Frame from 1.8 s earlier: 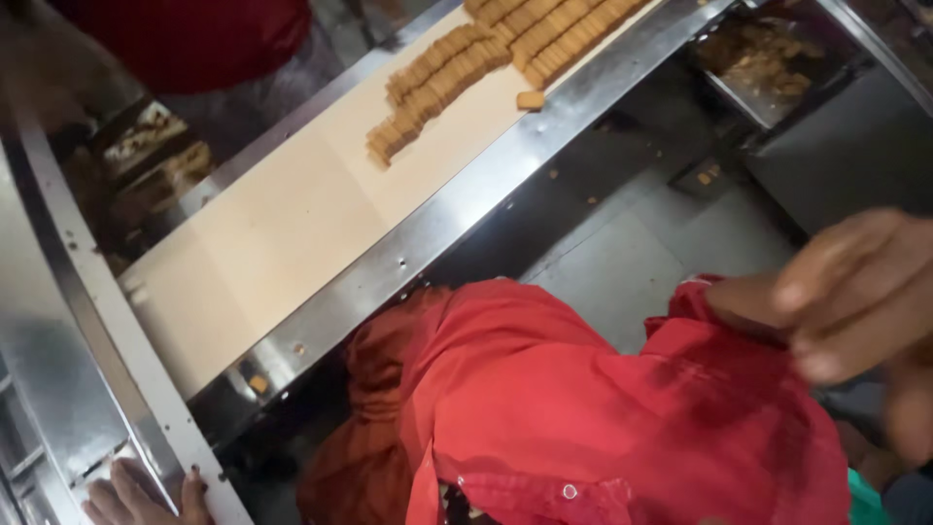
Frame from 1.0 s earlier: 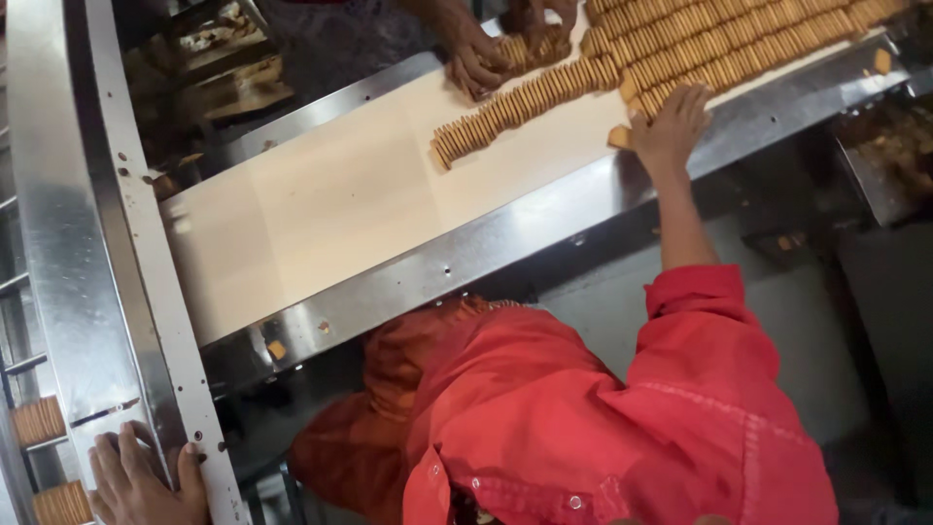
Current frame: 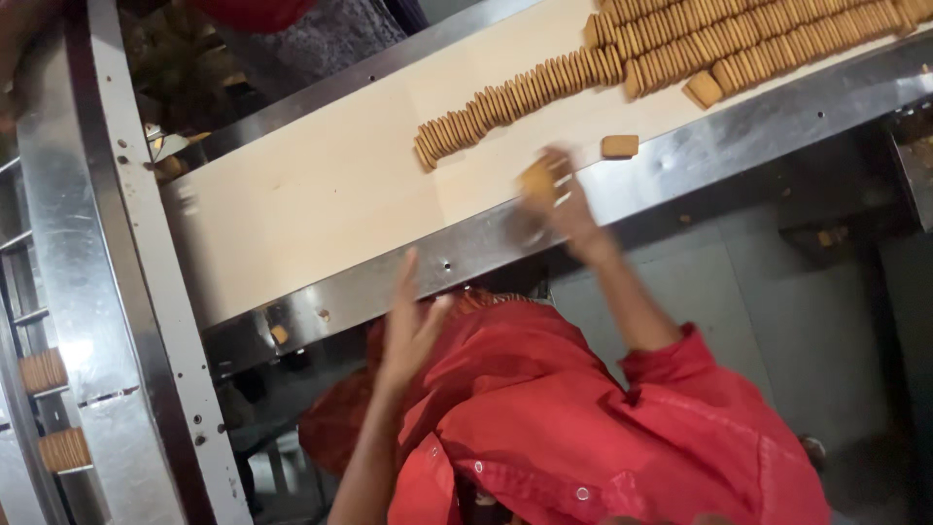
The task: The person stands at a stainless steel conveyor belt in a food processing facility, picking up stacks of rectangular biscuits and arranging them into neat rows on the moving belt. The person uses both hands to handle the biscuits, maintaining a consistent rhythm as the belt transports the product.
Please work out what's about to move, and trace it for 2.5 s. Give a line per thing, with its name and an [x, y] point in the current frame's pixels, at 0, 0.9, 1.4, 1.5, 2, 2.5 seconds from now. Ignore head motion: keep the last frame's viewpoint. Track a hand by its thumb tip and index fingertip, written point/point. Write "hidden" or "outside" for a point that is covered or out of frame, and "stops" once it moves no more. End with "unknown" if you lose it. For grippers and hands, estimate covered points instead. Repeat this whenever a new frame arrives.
stack of golden biscuits: [541, 182] [349, 296] [164, 373] [164, 375] [150, 423] hidden
stack of golden biscuits: [736, 73] [643, 130] [695, 164] [693, 165] [594, 157] outside
left hand: [446, 297]/[412, 252] [341, 320]/[314, 280] [147, 431]/[50, 443] [146, 433]/[49, 447] [162, 442]/[139, 423] [131, 505]/[84, 523]
right hand: [522, 201]/[546, 154] [626, 142]/[665, 94] [648, 183]/[708, 137] [644, 186]/[703, 139] [549, 209]/[565, 151] [233, 515]/[172, 519]

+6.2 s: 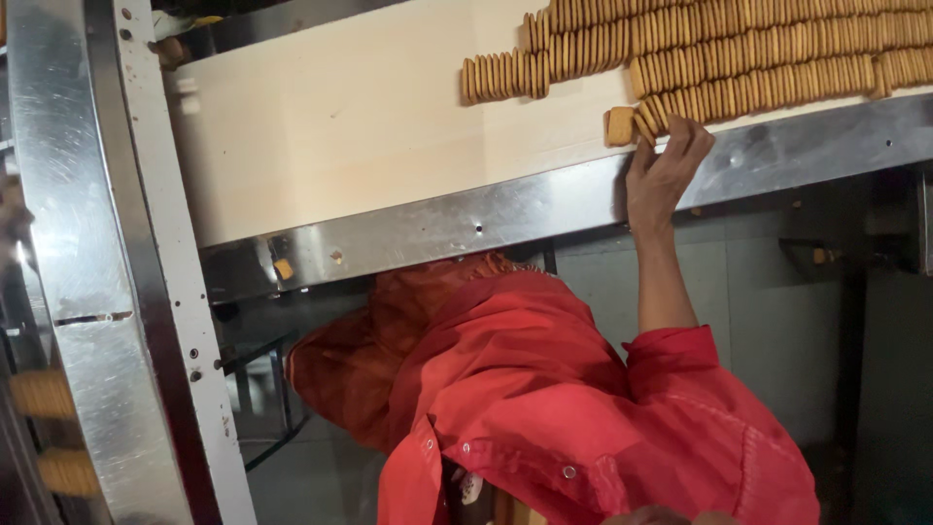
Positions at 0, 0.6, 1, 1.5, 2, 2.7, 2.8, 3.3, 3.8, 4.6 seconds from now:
stack of golden biscuits: [663, 114] [640, 121] [614, 133] [604, 178] [431, 289] outside outside outside outside hidden
right hand: [644, 140]/[669, 116] [605, 133]/[650, 103] [559, 146]/[626, 104] [595, 183]/[626, 155] [428, 312]/[427, 264] outside outside/[51, 513] [105, 500]/[96, 483] outside/[116, 520] [538, 276]/[566, 208]

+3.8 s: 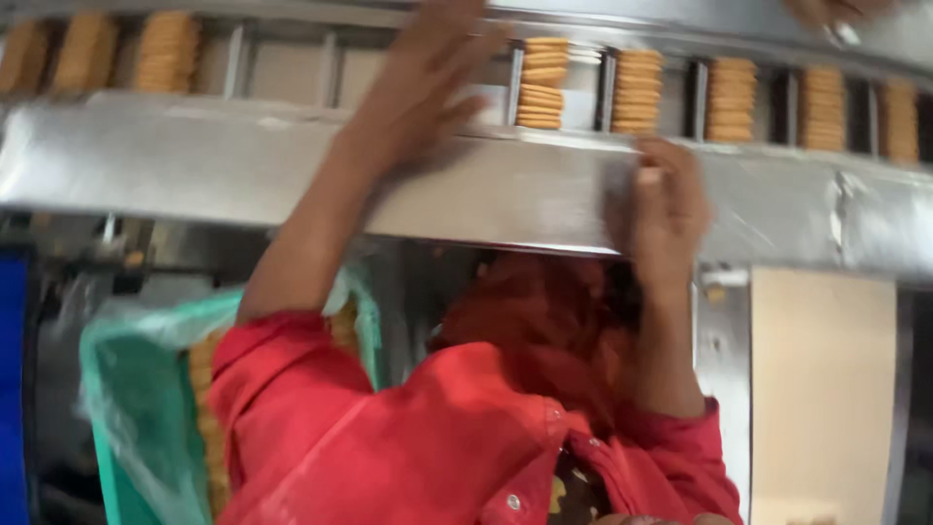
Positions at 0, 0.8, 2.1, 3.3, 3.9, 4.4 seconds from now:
stack of golden biscuits: hidden [845, 434] [780, 403] [675, 87] hidden hidden
row of golden biscuits: hidden hidden hidden [864, 497] [864, 497] outside
left hand: [487, 105]/[509, 30] [739, 351]/[804, 334] [769, 403]/[810, 401] unknown
right hand: [641, 173]/[641, 155] [736, 389]/[808, 400] [767, 415]/[822, 423] [818, 117]/[832, 96] [734, 316]/[815, 309] [852, 399]/[896, 385]

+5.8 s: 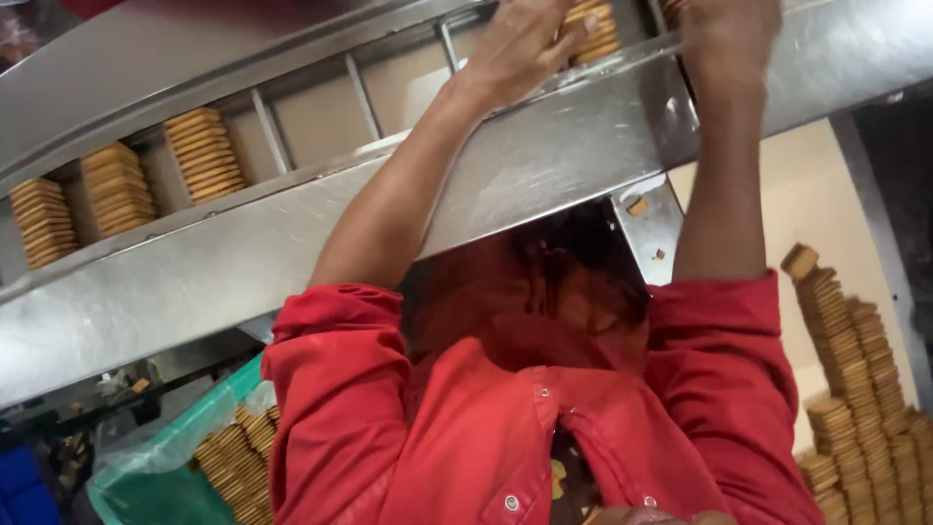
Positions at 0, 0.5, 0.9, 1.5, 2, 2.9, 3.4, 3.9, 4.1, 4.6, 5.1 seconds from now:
stack of golden biscuits: hidden [878, 376] [878, 376] [860, 372] [789, 300] [593, 48] [512, 4] hidden hidden hidden hidden
stack of golden biscuits: hidden [930, 431] [930, 431] [925, 428] [842, 351] [724, 80] hidden hidden hidden hidden hidden
stack of golden biscuits: hidden hidden hidden hidden hidden hidden hidden [818, 244] [818, 244] [826, 258] [756, 226]
stack of golden biscuits: hidden hidden hidden hidden hidden hidden hidden [860, 299] [860, 299] [884, 316] [815, 272]
left hand: [593, 29]/outside [670, 129]/[707, 106] [736, 328]/[786, 308] [771, 382]/[842, 373] [755, 343]/[804, 312] [585, 77]/[615, 21] [575, 58]/[580, 20] [594, 54]/outside [668, 213]/[730, 174] [774, 264]/[825, 252] [737, 272]/[784, 232]

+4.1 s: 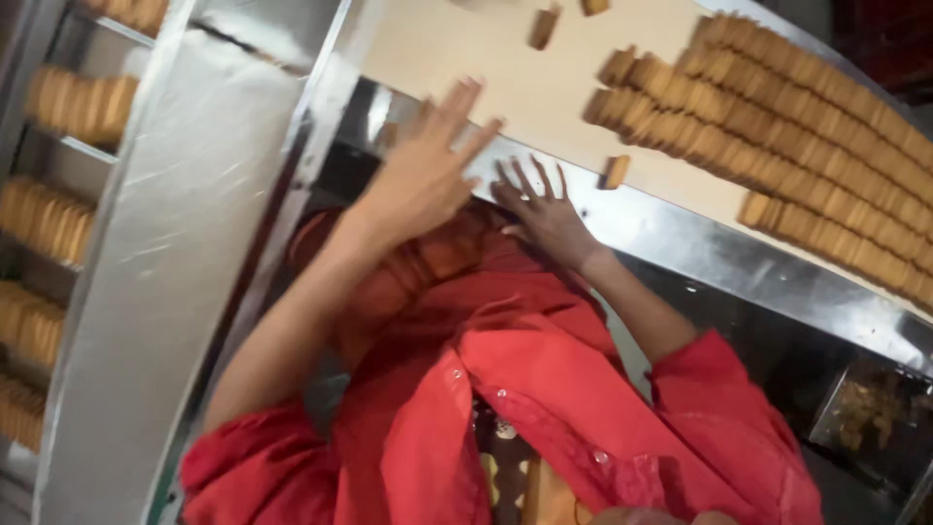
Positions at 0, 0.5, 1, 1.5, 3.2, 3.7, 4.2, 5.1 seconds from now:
stack of golden biscuits: [620, 112] [650, 118] [569, 131] [564, 145] hidden [73, 317] hidden hidden
stack of golden biscuits: [682, 137] [724, 141] [638, 143] [621, 155] [50, 389] hidden hidden hidden
single rectangular biscuit: [615, 172] [615, 172] [615, 172] [615, 172] [615, 172] [615, 172] [615, 172] [483, 108]
left hand: [471, 179]/[491, 116] [627, 141]/[658, 106] [600, 169]/[612, 112] [596, 172]/[609, 126] unknown
right hand: [504, 223]/[503, 170] [708, 176]/[742, 138] [616, 172]/[638, 123] [604, 170]/[632, 127] [177, 351]/[140, 318] [42, 299]/[39, 293] [263, 343]/[222, 328] [560, 262]/[557, 250]

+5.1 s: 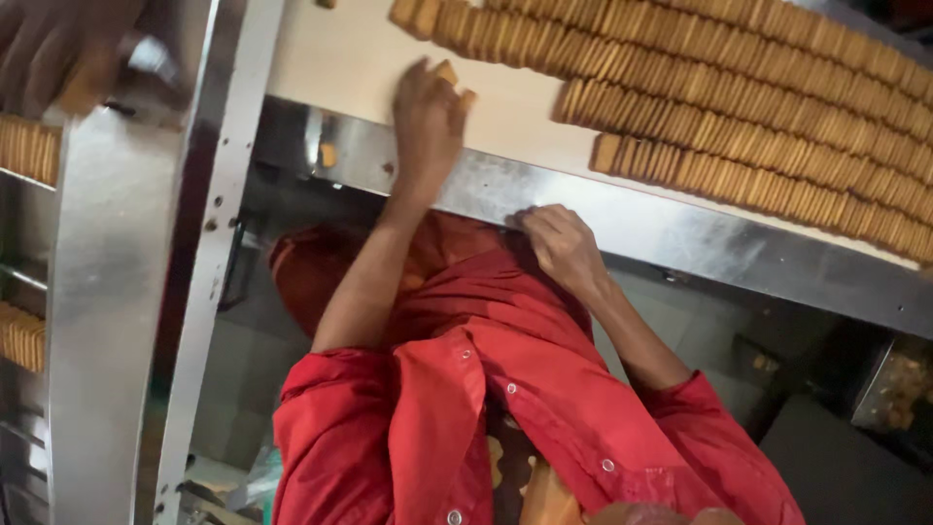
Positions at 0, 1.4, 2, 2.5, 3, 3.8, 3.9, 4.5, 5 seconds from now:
stack of golden biscuits: [634, 157] [586, 161] [386, 85] hidden hidden hidden hidden hidden hidden
stack of golden biscuits: [707, 175] [663, 182] [562, 173] hidden hidden hidden hidden hidden hidden
stack of golden biscuits: [590, 102] [590, 102] [590, 102] [590, 102] [590, 102] [482, 114] [467, 121] [416, 48] [90, 219]
stack of golden biscuits: [663, 120] [663, 120] [663, 120] [663, 120] [663, 120] [552, 122] [522, 121] [543, 78] [305, 149]
left hand: [466, 100]/[449, 80] [584, 196]/[606, 139] [473, 107]/[489, 79] [233, 90]/[228, 80] [249, 118]/[239, 85] [450, 122]/[454, 75] [474, 149]/[470, 86] [443, 118]/[433, 72] [87, 249]/[55, 221]
right hand: [533, 233]/[528, 220] [640, 213]/[671, 166] [562, 176]/[582, 132] unknown

